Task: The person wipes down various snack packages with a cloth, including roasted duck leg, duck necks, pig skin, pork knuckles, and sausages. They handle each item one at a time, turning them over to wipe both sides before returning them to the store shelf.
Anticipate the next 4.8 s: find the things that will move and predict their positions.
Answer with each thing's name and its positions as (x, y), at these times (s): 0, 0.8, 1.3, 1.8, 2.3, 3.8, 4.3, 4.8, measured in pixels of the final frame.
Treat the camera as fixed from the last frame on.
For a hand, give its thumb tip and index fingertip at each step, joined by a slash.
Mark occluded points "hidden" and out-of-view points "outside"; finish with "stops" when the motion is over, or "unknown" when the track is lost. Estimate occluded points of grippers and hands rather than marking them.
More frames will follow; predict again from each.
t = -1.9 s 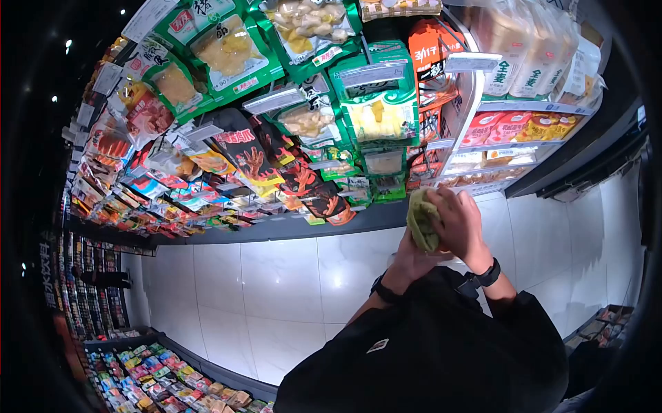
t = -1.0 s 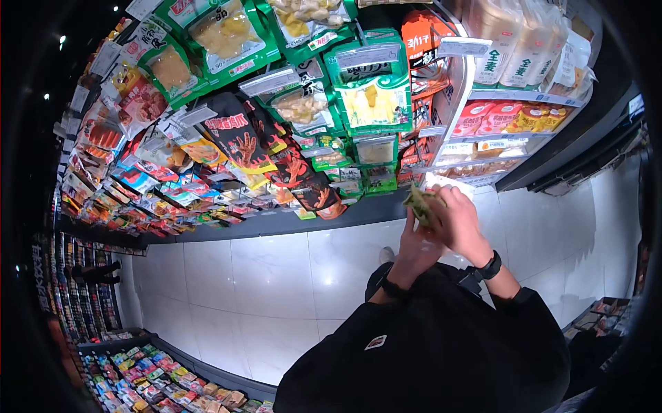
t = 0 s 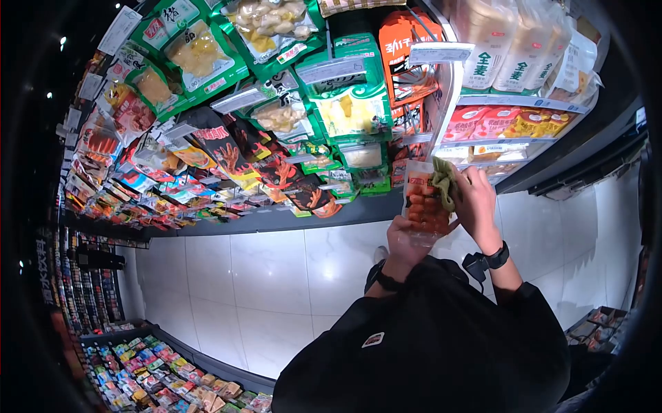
green cloth: (445, 184) (409, 214) (442, 185) (427, 193) (408, 201) (417, 190) (388, 206) (401, 206)
clear pack of small sausages: (425, 202) (421, 184) (430, 185) (438, 176) (436, 177) (424, 175) (417, 181) (395, 191)
left hand: (408, 222)/(435, 191) (409, 207)/(427, 183) (425, 200)/(430, 180) (426, 196)/(431, 183) (403, 188)/(427, 175) (395, 192)/(417, 179) (385, 198)/(406, 187) (377, 198)/(399, 188)
right hand: (458, 194)/(454, 168) (428, 218)/(415, 195) (463, 185)/(455, 162) (441, 199)/(441, 174) (430, 204)/(420, 182) (433, 197)/(421, 177) (412, 213)/(394, 191) (416, 221)/(402, 196)

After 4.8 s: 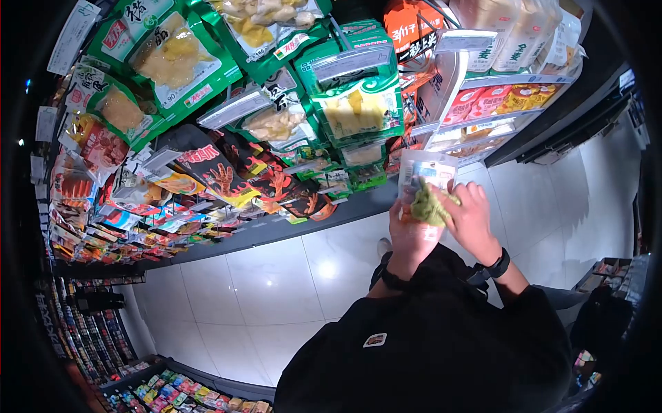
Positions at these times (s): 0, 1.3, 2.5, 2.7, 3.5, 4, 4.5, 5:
green cloth: (430, 205) (521, 149) (517, 148) (518, 150) (461, 209) (469, 231) (489, 198) (487, 190)
clear pack of small sausages: (423, 190) outside outside outside outside stops
orange fish snack pouch: (411, 112) (411, 112) (411, 112) (411, 112) (411, 112) (411, 112) (422, 85) (418, 90)
left hand: (400, 200)/(424, 186) (531, 2)/outside outside outside (547, 271)/(575, 247) (456, 127)/(423, 99) (432, 72)/(404, 69) (438, 78)/(432, 78)
right hand: (446, 218)/(431, 195) (525, 151)/(523, 140) (523, 153)/(521, 142) (523, 155)/(521, 143) (475, 204)/(464, 198) (479, 231)/(472, 226) (499, 198)/(492, 193) (497, 187)/(489, 184)

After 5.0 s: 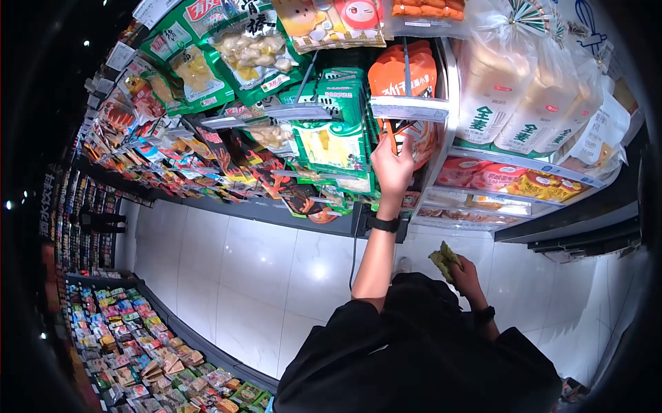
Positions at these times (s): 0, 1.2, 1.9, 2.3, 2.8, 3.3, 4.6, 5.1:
green cloth: (445, 261) (449, 269) (410, 289) (349, 274) (361, 271) (361, 286) (391, 260) (400, 235)
orange fish snack pouch: (409, 141) (414, 240) (370, 266) (376, 268) (393, 267) (386, 254) hidden hidden
left hand: (411, 137)/(406, 135) (393, 258)/(403, 245) (342, 268)/(378, 267) (356, 279)/(386, 268) (378, 280)/(397, 259) (394, 284)/(398, 254) unknown
right hand: (455, 263)/(451, 256) (444, 259)/(439, 250) (420, 289)/(416, 277) (368, 295)/(368, 268) (380, 281)/(370, 260) (382, 298)/(367, 279) (408, 274)/(394, 250) (417, 249)/(410, 221)

